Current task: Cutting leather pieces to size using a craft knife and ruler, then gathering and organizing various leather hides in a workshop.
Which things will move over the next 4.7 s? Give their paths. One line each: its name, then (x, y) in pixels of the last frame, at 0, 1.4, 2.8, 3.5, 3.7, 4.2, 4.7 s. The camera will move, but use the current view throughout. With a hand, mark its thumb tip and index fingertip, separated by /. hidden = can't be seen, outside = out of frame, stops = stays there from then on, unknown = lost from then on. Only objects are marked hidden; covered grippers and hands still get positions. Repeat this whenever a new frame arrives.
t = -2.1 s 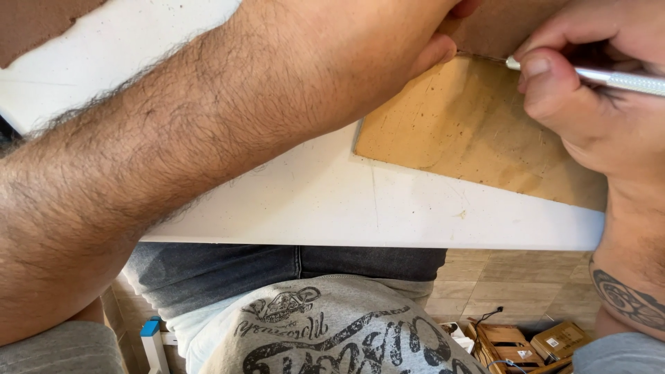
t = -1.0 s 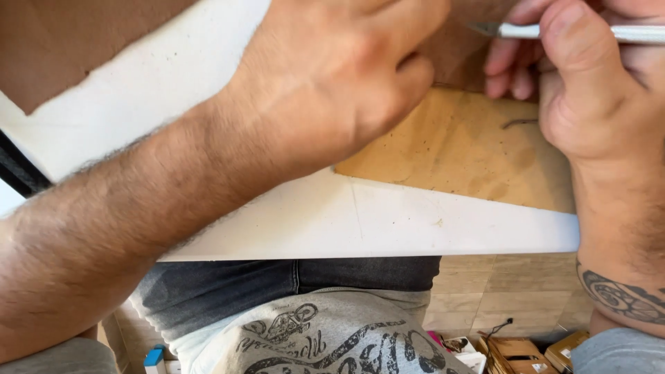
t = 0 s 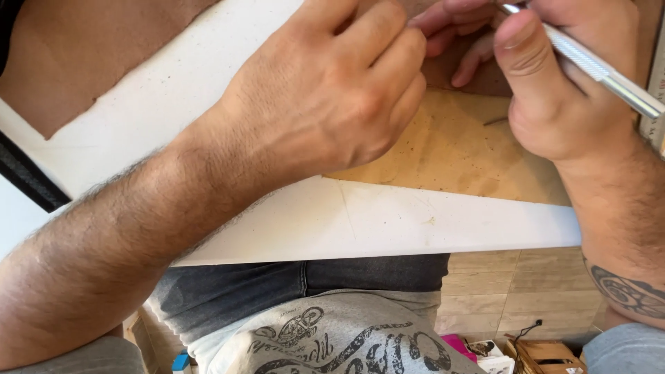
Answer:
silver craft knife: (577, 55) (535, 98) (514, 99) (548, 66) (546, 68) (534, 79) (517, 115)
rectangular brown leather piece: (452, 47) (447, 25) (436, 25) (443, 20) (448, 25) (454, 18) (459, 26)
left hand: (407, 54)/(377, 91) (382, 78)/(365, 87) (365, 95)/(368, 87) (370, 66)/(361, 91) (379, 47)/(357, 105) (407, 60)/(381, 92) (402, 67)/(379, 97)
right hand: (508, 24)/(434, 18) (434, 89)/(454, 80) (427, 93)/(436, 85) (469, 67)/(473, 65) (471, 71)/(474, 70) (444, 73)/(455, 75) (431, 96)/(443, 93)

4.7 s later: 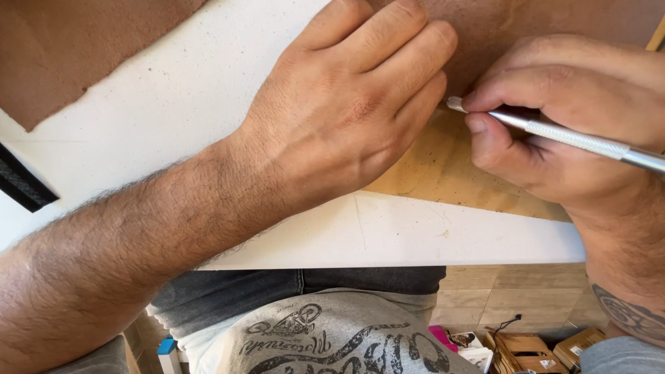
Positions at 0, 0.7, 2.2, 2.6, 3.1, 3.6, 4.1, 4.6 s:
silver craft knife: (556, 132) (552, 122) (559, 100) (555, 87) (550, 95) (556, 101) (559, 100) (630, 64)
rectangular brown leather piece: (494, 26) (485, 27) (473, 43) (468, 42) (471, 42) (466, 45) (459, 51) (499, 58)
left hand: (435, 71)/(403, 101) (426, 64)/(387, 102) (425, 70)/(397, 97) (415, 73)/(389, 107) (420, 79)/(391, 104) (419, 76)/(393, 102) (407, 78)/(387, 107) (445, 54)/(408, 100)
right hand: (462, 104)/(471, 99) (465, 108)/(473, 96) (484, 100)/(483, 90) (477, 102)/(468, 85) (472, 94)/(460, 92) (472, 92)/(464, 95) (475, 92)/(467, 102) (537, 87)/(513, 79)

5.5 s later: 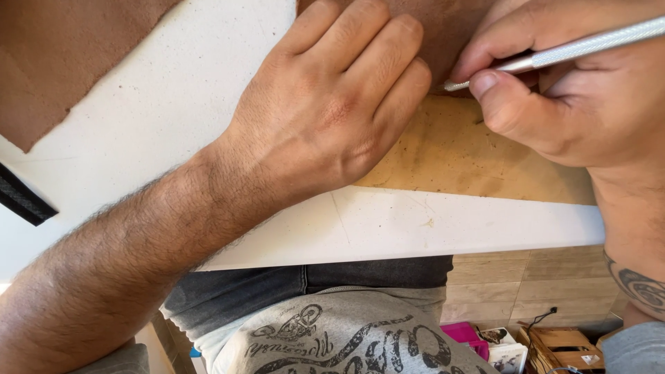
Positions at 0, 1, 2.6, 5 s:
silver craft knife: (556, 54) (511, 51) (503, 58) hidden
rectangular brown leather piece: (452, 31) (441, 46) (444, 54) (521, 11)
left hand: (410, 64)/(384, 94) (413, 59)/(390, 86) (394, 63)/(362, 99) (371, 119)/(372, 125)
right hand: (470, 62)/(460, 74) (468, 62)/(450, 75) (505, 63)/(479, 62) outside

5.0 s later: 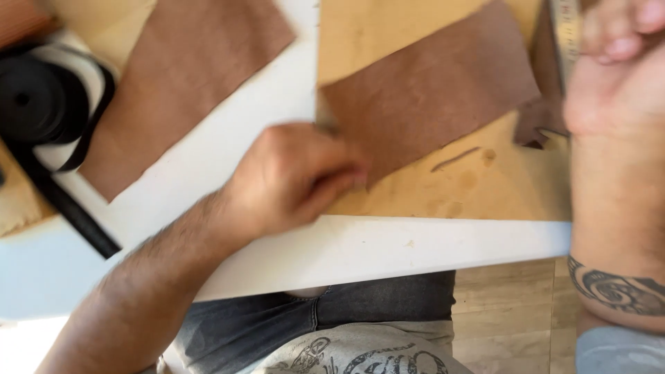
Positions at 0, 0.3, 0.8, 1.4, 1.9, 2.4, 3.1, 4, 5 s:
silver craft knife: hidden hidden hidden hidden (566, 5) (445, 57) (421, 84) stops
rectangular brown leather piece: (431, 96) (426, 103) (402, 93) (391, 88) (327, 64) (220, 44) (199, 60) stops
left hand: (355, 163)/(356, 166) (362, 148)/(358, 145) (382, 193)/(344, 147) (356, 171)/(355, 178) (229, 76)/(247, 108) (169, 33)/outside outside outside unknown
right hand: outside/(652, 27) outside/(645, 33) outside/(653, 21) (613, 1)/(564, 26) outside (451, 74)/(437, 50) (471, 50)/(464, 29) outside outside

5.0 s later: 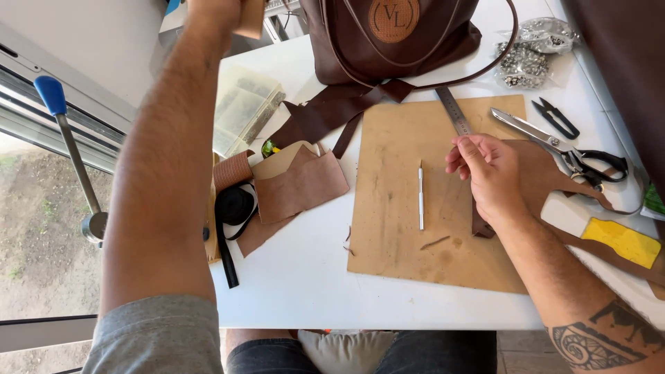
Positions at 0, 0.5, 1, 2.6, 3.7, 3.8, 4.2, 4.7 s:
rolled tan strap with metal clasps: (247, 16) hidden hidden (286, 167) stops
right hand: (462, 140)/(454, 144) (457, 144)/(451, 147) (460, 143)/(453, 148) (379, 250)/(385, 207) (408, 278)/(441, 252) (491, 339)/(509, 314) outside outside

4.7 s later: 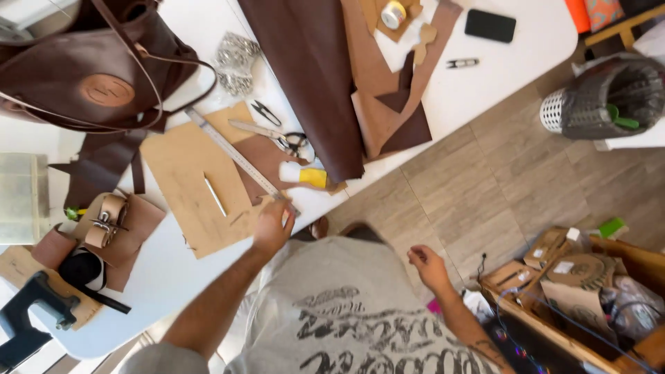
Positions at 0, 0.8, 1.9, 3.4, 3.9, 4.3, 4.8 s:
long irregular light brown leather scrap: (382, 109) (371, 111) (345, 101) (305, 121) stops
small yellow and white tape roll: (393, 15) (393, 15) (393, 15) (393, 15) (393, 15) (393, 15) (401, 38)
left hand: (293, 213)/(290, 203) (372, 122)/(366, 116) (340, 91)/(340, 79) (273, 95)/(265, 91) (384, 126)/(340, 108) (389, 135)/(361, 119) (389, 169)/(369, 160)
right hand: (409, 252)/(412, 248) (513, 175)/(511, 178) (481, 152)/(478, 154) (495, 121)/(492, 126) (490, 120)/(490, 122) (439, 72)/(434, 61) (414, 59)/(407, 42)

